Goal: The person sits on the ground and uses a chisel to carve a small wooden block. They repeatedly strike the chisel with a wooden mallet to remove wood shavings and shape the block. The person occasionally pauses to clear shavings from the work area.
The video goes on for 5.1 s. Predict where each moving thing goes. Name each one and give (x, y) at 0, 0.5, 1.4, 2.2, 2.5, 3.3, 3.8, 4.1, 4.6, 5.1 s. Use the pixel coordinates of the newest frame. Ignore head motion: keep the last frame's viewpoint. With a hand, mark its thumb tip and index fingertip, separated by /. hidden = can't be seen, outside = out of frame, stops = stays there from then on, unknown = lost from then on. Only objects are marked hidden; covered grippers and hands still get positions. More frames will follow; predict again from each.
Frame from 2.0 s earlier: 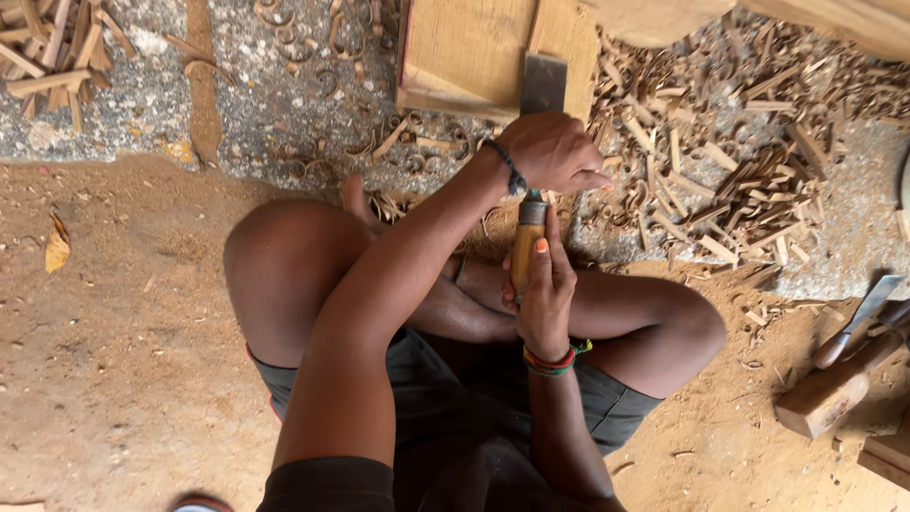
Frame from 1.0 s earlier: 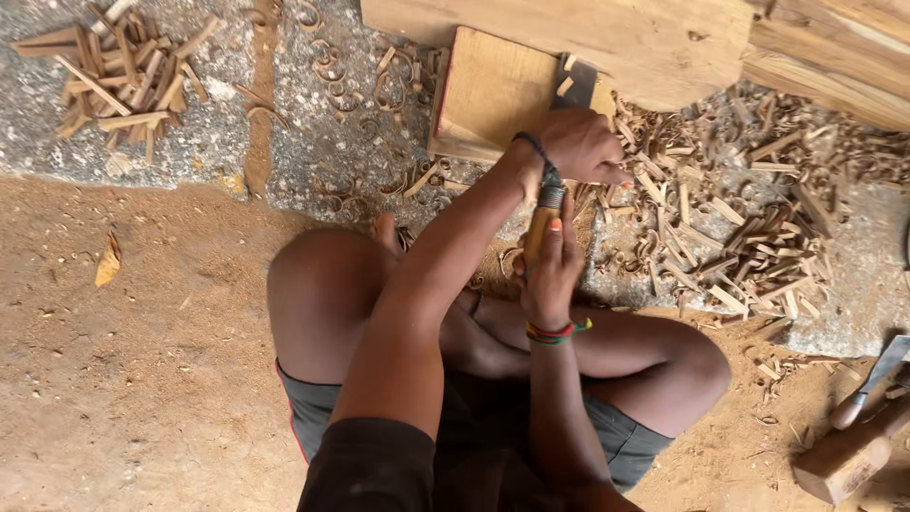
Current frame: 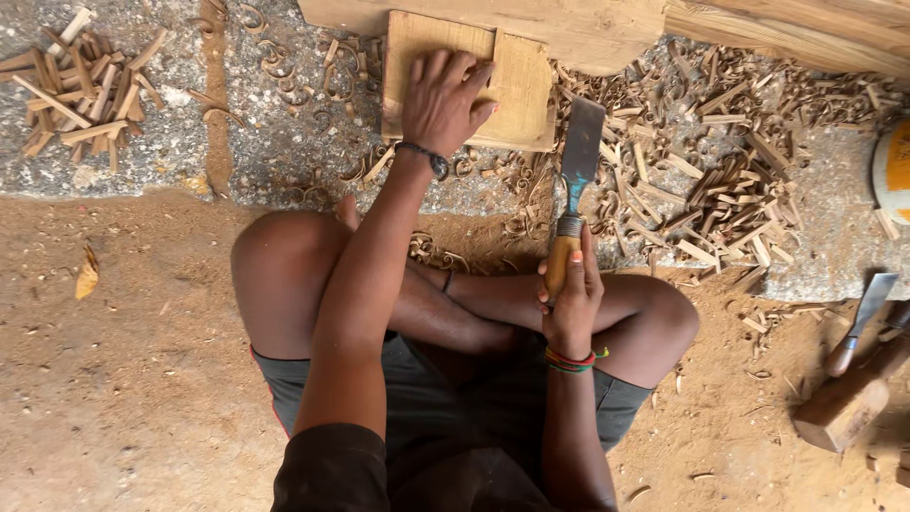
wide chisel with wooden handle: (573, 199) (558, 194) (521, 198) (522, 197) (520, 196) (518, 181) (527, 174) (556, 186) (551, 197) (550, 200)
left hand: (493, 104)/(485, 62) (496, 90)/(480, 39) (577, 186)/(543, 183) (578, 183)/(545, 181) (574, 173)/(538, 179) (581, 172)/(550, 166) (582, 168)/(579, 162) (572, 187)/(565, 176) (500, 114)/(493, 75) (496, 92)/(480, 70)
right hand: (578, 253)/(584, 224) (563, 249)/(572, 220) (543, 243)/(540, 216) (541, 245)/(540, 218) (535, 245)/(537, 216) (524, 235)/(530, 203) (538, 234)/(539, 202) (563, 245)/(568, 213) (554, 251)/(561, 221) (559, 254)/(564, 224)

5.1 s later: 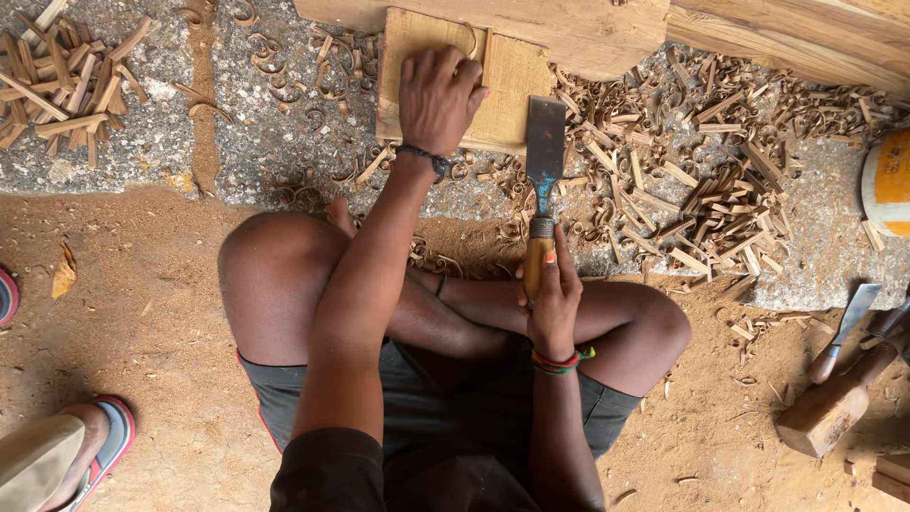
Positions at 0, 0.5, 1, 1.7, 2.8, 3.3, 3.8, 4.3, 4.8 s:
wide chisel with wooden handle: (542, 199) (525, 205) (522, 197) (507, 193) (505, 156) (568, 209) (551, 215) (514, 211) (515, 207)
left hand: (486, 90)/(470, 69) (579, 190)/(586, 123) (578, 193)/(543, 190) (565, 187)/(547, 183) (566, 159)/(531, 149) (503, 113)/(496, 84) (482, 101)/(467, 76) (573, 198)/(577, 157) (571, 190)/(539, 188)
right hand: (551, 253)/(557, 223) (543, 256)/(545, 226) (542, 248)/(542, 218) (517, 241)/(522, 211) (515, 211)/(518, 179) (568, 258)/(577, 230) (553, 269)/(563, 239) (534, 261)/(535, 232) (535, 257)/(534, 227)

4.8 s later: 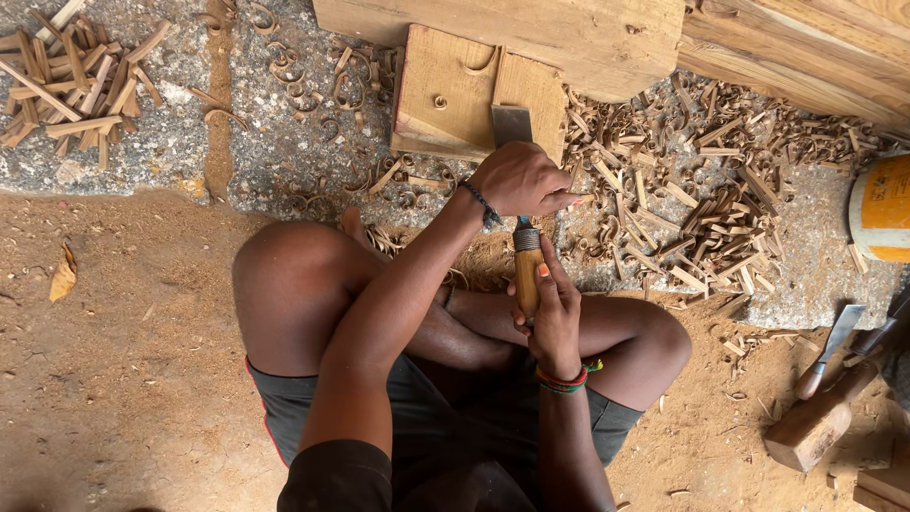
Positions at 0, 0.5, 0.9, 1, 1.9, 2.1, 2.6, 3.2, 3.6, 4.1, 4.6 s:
wide chisel with wooden handle: (523, 213) (525, 212) (521, 211) (517, 209) (514, 204) (512, 203) (510, 196) (511, 173) (508, 162) (624, 179) (555, 199)
thin wooden strip: (498, 75) (498, 75) (498, 75) (498, 75) (498, 75) (498, 75) (498, 75) (498, 75) (498, 75) (498, 75) (480, 62)
left hand: (580, 199)/(548, 195) (582, 197)/(544, 195) (574, 184)/(539, 189) (573, 184)/(539, 187) (568, 176)/(535, 181) (568, 175)/(533, 180) (565, 172)/(529, 176) (568, 156)/(530, 156) (568, 153)/(530, 148) (532, 152)/(529, 142) (482, 107)/(470, 69)
right hand: (543, 265)/(542, 234) (546, 264)/(544, 234) (540, 263)/(539, 234) (535, 264)/(536, 234) (527, 256)/(529, 225) (525, 256)/(529, 226) (521, 248)/(526, 219) (518, 220)/(524, 194) (509, 213)/(518, 186) (619, 247)/(622, 213) (559, 260)/(565, 227)

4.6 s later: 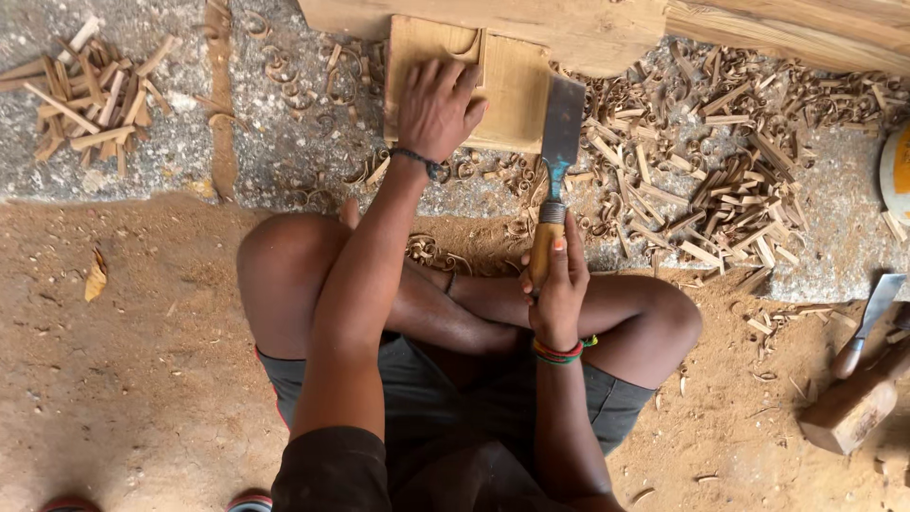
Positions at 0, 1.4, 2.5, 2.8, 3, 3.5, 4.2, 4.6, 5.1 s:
wide chisel with wooden handle: (555, 182) (508, 182) (531, 155) (554, 181) (512, 196) (516, 191) (508, 210) (496, 197) (471, 176)
thin wooden strip: (481, 58) (489, 60) (489, 60) (484, 55) (478, 47) (379, 56) (105, 82) hidden hidden
left hand: (485, 101)/(472, 66) (562, 176)/(530, 174) (547, 129)/(553, 118) (491, 87)/(466, 55) (472, 68)/(447, 57) (361, 73)/(346, 74) (111, 119)/(112, 118) (85, 128)/(55, 106) (367, 157)/(367, 144)
right hand: (560, 241)/(567, 210) (526, 231)/(526, 203) (543, 208)/(543, 178) (530, 241)/(550, 212) (501, 254)/(503, 244) (507, 244)/(504, 249) (494, 262)/(492, 267) (482, 252)/(483, 258) (461, 241)/(464, 231)

